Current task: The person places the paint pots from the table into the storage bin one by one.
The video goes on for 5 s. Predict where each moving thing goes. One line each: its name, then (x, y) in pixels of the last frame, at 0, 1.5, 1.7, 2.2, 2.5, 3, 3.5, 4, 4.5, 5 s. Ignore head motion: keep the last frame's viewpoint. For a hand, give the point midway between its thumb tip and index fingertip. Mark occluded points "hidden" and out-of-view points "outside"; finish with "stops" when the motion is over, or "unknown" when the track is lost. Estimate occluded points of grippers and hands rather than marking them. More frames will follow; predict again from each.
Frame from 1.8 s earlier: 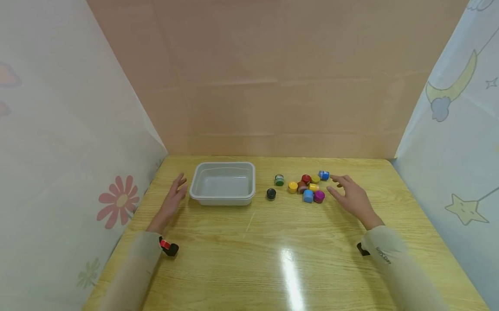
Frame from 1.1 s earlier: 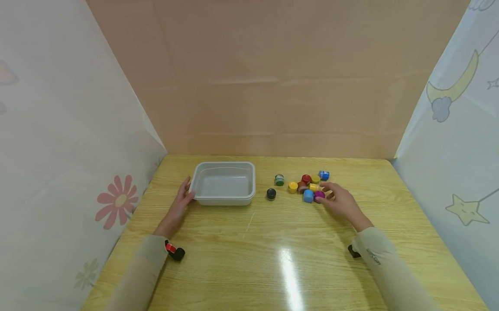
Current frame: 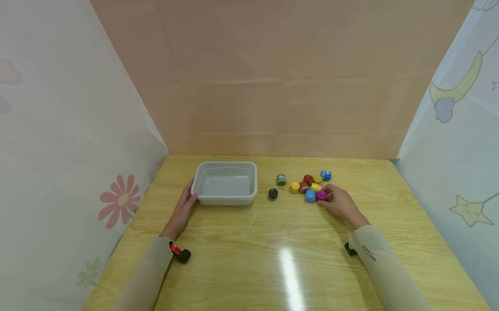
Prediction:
white plastic storage bin: (225, 183) (225, 183) (226, 183) (229, 183) (231, 183) stops
magenta paint pot: (322, 196) (323, 186) (323, 184) (323, 176) (323, 173) (323, 167) (317, 165) (306, 165) (294, 165) (272, 166)
left hand: (196, 186) (196, 186) (196, 186) (200, 186) (202, 186) stops
right hand: (325, 199) (326, 188) (327, 186) (325, 175) (324, 171) (324, 165) (323, 162) (312, 161) (298, 161) (278, 164)

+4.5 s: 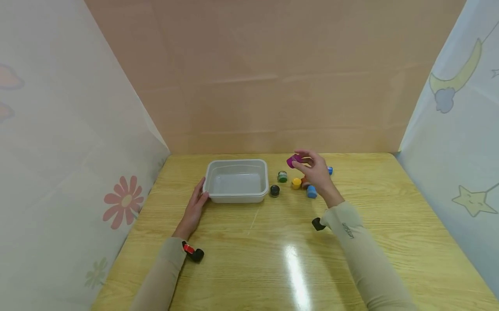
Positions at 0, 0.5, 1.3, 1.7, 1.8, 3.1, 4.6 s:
magenta paint pot: (294, 161) (273, 163) (247, 163) (235, 166) (232, 167) (226, 177) (221, 179)
right hand: (298, 157) (278, 160) (251, 162) (239, 165) (235, 166) (229, 177) (226, 178)

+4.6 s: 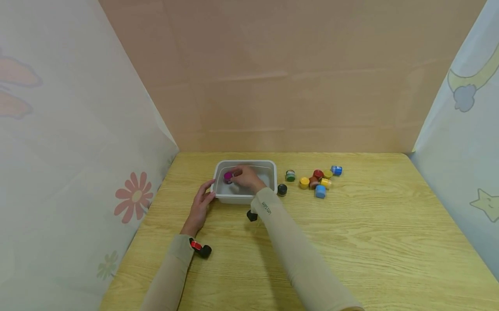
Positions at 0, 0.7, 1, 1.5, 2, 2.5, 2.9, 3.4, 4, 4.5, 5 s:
black paint pot: (282, 190) (282, 190) (282, 190) (282, 190) (282, 190) (282, 190) (282, 189) (284, 188) (289, 173) (292, 160) (293, 155)
right hand: (233, 177) (243, 172) (254, 170) (283, 171) (288, 182) (286, 187) (285, 189) (287, 189) (294, 171) (299, 155) (297, 155)

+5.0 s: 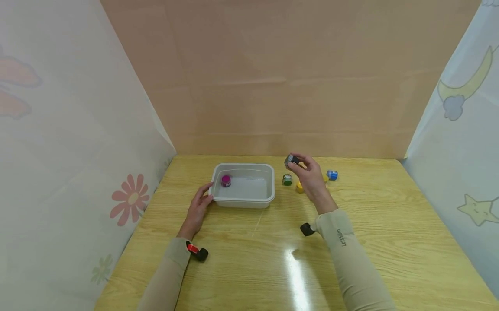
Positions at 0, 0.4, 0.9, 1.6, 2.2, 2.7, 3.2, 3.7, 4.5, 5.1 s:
black paint pot: (292, 161) (286, 164) (268, 168) (249, 173) (240, 179) (232, 183) (228, 187) stops
right hand: (294, 159) (287, 162) (269, 167) (251, 171) (241, 176) (232, 183) (229, 188) (228, 190) (228, 188) (233, 182)

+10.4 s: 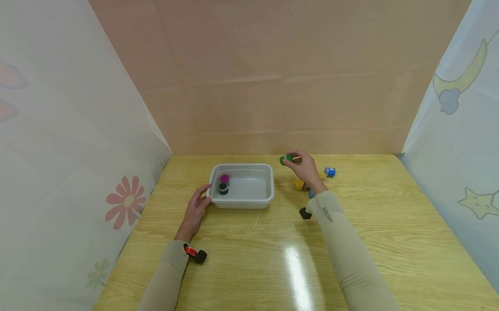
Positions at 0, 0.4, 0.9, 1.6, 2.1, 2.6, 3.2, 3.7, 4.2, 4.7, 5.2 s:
green paint pot: (286, 160) (283, 159) (276, 158) (253, 166) (242, 176) (232, 185) (231, 192) (231, 194) (227, 193) (225, 193) (222, 193)
right hand: (290, 158) (287, 157) (278, 157) (256, 166) (244, 177) (233, 186) (232, 195) (231, 195) stops

